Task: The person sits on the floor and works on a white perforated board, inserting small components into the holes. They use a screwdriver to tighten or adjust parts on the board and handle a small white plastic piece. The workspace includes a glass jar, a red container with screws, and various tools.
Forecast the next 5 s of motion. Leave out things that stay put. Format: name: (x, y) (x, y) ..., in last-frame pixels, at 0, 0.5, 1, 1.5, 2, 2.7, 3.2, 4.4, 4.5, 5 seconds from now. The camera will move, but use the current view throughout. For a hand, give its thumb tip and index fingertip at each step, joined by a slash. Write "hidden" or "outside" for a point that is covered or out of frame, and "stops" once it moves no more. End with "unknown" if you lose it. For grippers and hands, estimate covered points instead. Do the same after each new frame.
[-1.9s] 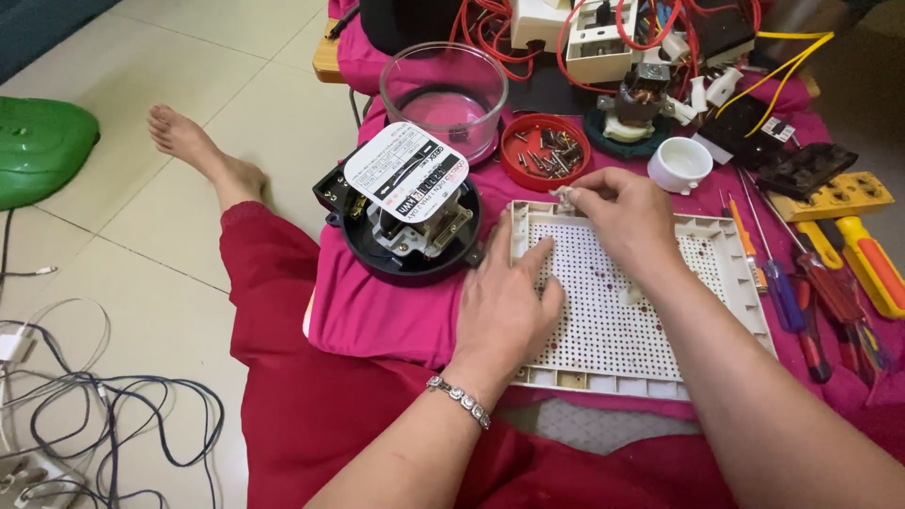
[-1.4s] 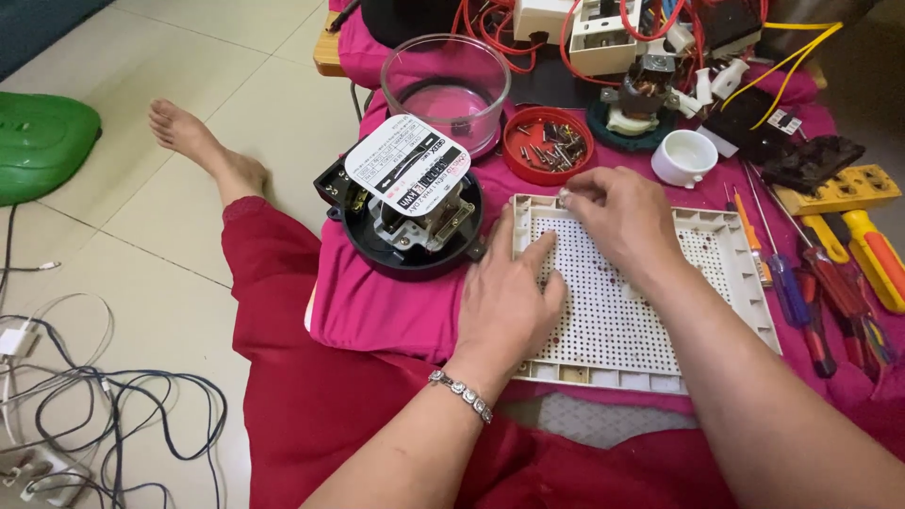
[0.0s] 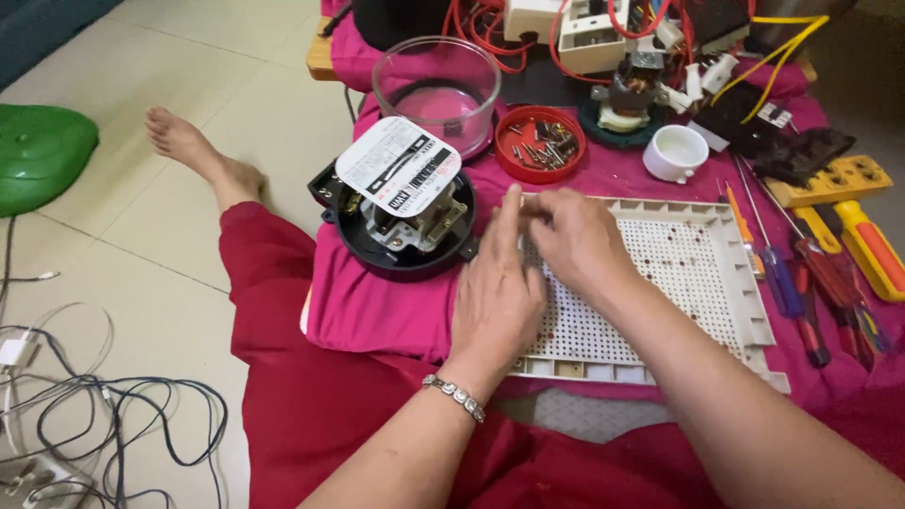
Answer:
small crumpled grey-white wipe: (527, 243) (519, 231) (510, 217) (500, 232) (493, 242) (510, 240) (514, 244) (537, 231) (526, 228) (605, 216)
left hand: (526, 270)/(513, 183) (519, 267)/(512, 180) (525, 321)/(522, 291) (518, 317)/(515, 294) (512, 313)/(484, 295) (531, 347)/(497, 273) (533, 358)/(501, 279) (515, 348)/(500, 267) (526, 342)/(524, 276) (532, 344)/(529, 288)
right hand: (533, 226)/(522, 216) (531, 249)/(518, 238) (519, 222)/(518, 215) (505, 234)/(504, 232) (498, 243)/(498, 238) (508, 244)/(508, 233) (524, 248)/(521, 241) (537, 231)/(541, 228) (524, 231)/(528, 226) (599, 224)/(604, 223)

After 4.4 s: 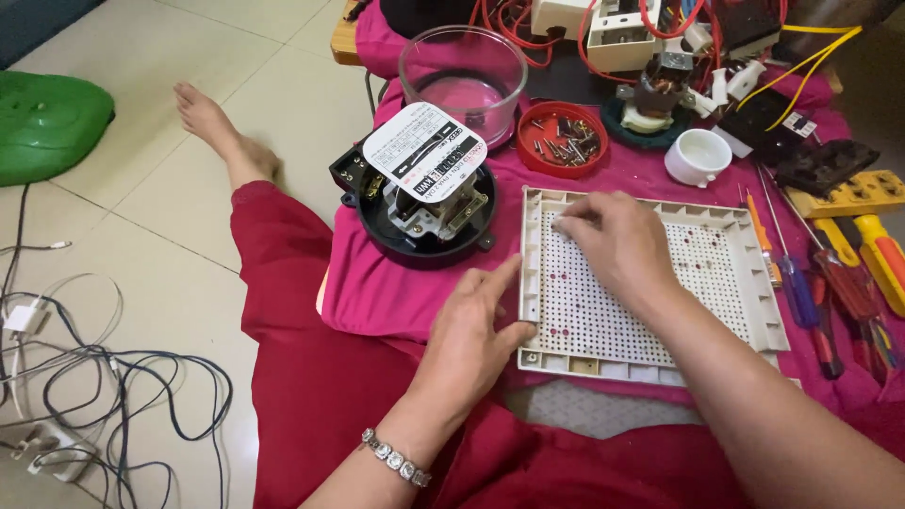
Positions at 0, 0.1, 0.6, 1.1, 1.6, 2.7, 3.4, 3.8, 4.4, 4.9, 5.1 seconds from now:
small crumpled grey-white wipe: (559, 226) (546, 223) (625, 215) (660, 220) (695, 225) (712, 236) (709, 227) (748, 222) (726, 247) (726, 247) (711, 219)
left hand: (534, 341)/(521, 260) (547, 335)/(546, 269) (552, 337)/(550, 282) (541, 331)/(541, 275) (540, 329)/(539, 276) (651, 332)/(619, 254) (652, 335)/(620, 254) (649, 330)/(618, 251) stops
right hand: (558, 227)/(562, 224) (544, 226)/(548, 221) (619, 223)/(623, 222) (696, 221)/(700, 223) (710, 222)/(717, 220) (720, 235)/(727, 239) (720, 227)/(733, 231) (763, 226)/(769, 229) (742, 255)/(746, 252) (742, 259)/(744, 256) (728, 222)/(732, 222)

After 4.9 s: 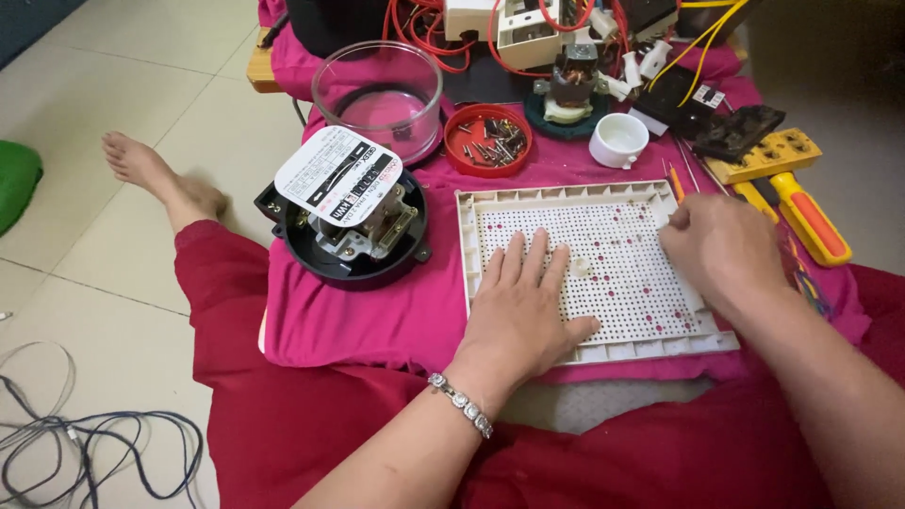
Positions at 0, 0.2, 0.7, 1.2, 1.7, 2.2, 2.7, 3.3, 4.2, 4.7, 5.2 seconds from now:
small crumpled grey-white wipe: (665, 226) (647, 201) (650, 204) (675, 211) (675, 211) (675, 211) (668, 208) (570, 220) (560, 235) (557, 225) (550, 224)
small thin black screwdriver: hidden hidden hidden hidden (704, 184) (711, 219) (706, 211) (608, 229) (610, 228) (610, 221) (627, 211)
left hand: (594, 318)/(557, 244) (592, 318)/(555, 244) (594, 317)/(557, 243) (596, 318)/(558, 244) (595, 316)/(557, 242) (596, 318)/(558, 243) (597, 310)/(567, 246) (559, 220)/(556, 206) (565, 227)/(559, 232) (547, 217)/(548, 225) (532, 207)/(537, 216)
right hand: (678, 237)/(680, 233) (661, 202)/(665, 202) (664, 197)/(665, 204) (677, 190)/(699, 188) (707, 171)/(711, 176) (733, 218)/(730, 223) (682, 230)/(700, 223) (584, 238)/(575, 239) (565, 237)/(567, 233) (573, 225)/(576, 232) (591, 224)/(594, 226)

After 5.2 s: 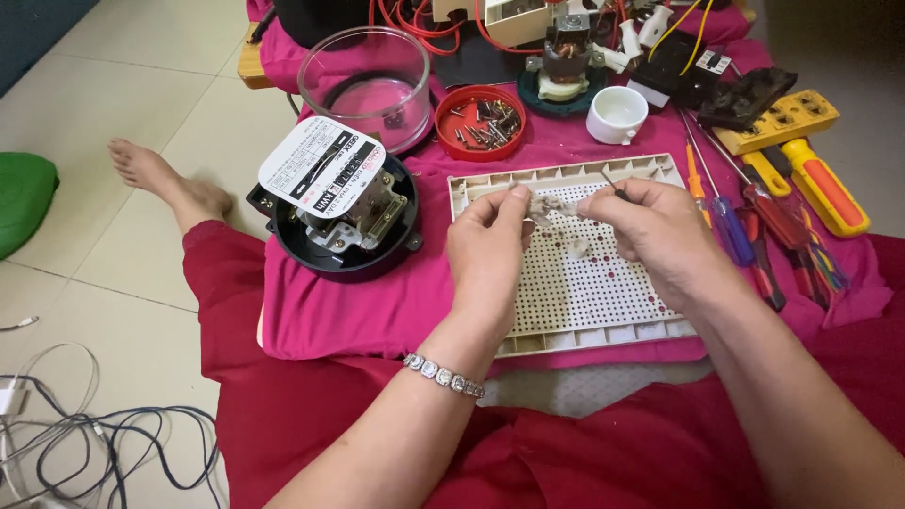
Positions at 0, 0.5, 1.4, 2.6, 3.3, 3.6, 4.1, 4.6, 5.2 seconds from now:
small crumpled grey-white wipe: (546, 209) (546, 217) (569, 208) (512, 207) (647, 178) (647, 178) (646, 183) (658, 180) (655, 179)
small thin black screwdriver: (618, 191) (595, 220) (623, 198) (716, 170) (705, 164) (691, 190) (659, 188) (676, 180) (696, 170)
left hand: (522, 193)/(528, 202) (543, 197)/(536, 203) (571, 211)/(571, 207) (521, 211)/(518, 211) (585, 251)/(593, 222) (623, 273)/(623, 239) (617, 286)/(613, 255) stops
right hand: (582, 206)/(586, 208) (556, 231)/(558, 227) (601, 210)/(599, 200) (690, 179)/(699, 182) (715, 174)/(704, 186) (679, 192)/(693, 194) (676, 187)/(697, 208) (685, 178)/(696, 195) (689, 188)/(693, 186)

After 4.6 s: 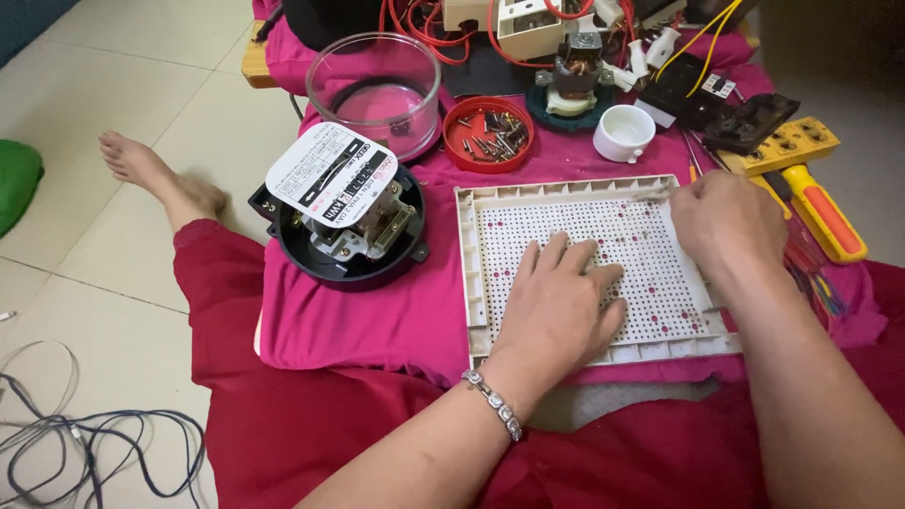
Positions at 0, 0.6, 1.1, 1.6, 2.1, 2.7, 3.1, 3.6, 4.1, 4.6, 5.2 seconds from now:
small thin black screwdriver: (676, 198) (696, 189) (673, 182) (676, 196) (669, 204) (666, 204) (688, 211) (671, 200) stops
right hand: (686, 196)/(696, 213) (689, 206)/(692, 205) (682, 186)/(681, 186) (682, 200)/(679, 197) (682, 205)/(680, 199) (675, 209)/(678, 201) (694, 213)/(694, 213) (682, 206)/(681, 201) (676, 207)/(686, 209) (681, 208)/(686, 207) (674, 212)/(683, 212)

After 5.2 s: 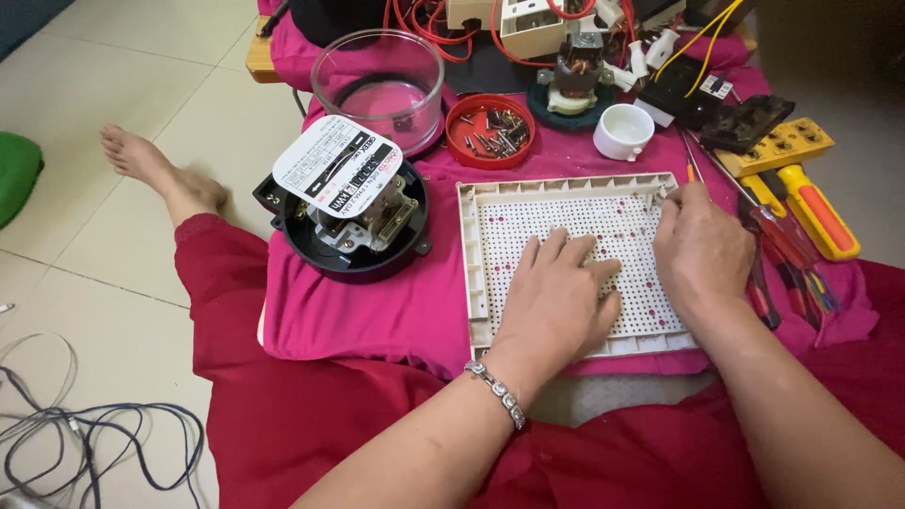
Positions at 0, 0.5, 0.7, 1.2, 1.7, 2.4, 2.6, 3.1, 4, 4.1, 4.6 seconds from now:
small crumpled grey-white wipe: (659, 197) (659, 194) (660, 194) (657, 195) (654, 202) (637, 203) (652, 194) (655, 195) (650, 203) (650, 203) (652, 193)
small thin black screwdriver: (672, 199) (673, 196) (670, 200) hidden hidden hidden hidden hidden (714, 204) (721, 199) (689, 194)
right hand: (671, 207)/(680, 207) (678, 203)/(683, 203) (671, 206)/(679, 206) (673, 204)/(681, 207) (673, 214)/(683, 218) (639, 213)/(646, 213) (659, 206)/(668, 205) (658, 200)/(673, 207) (704, 199)/(706, 206) (710, 192)/(713, 199) (682, 190)/(684, 199)

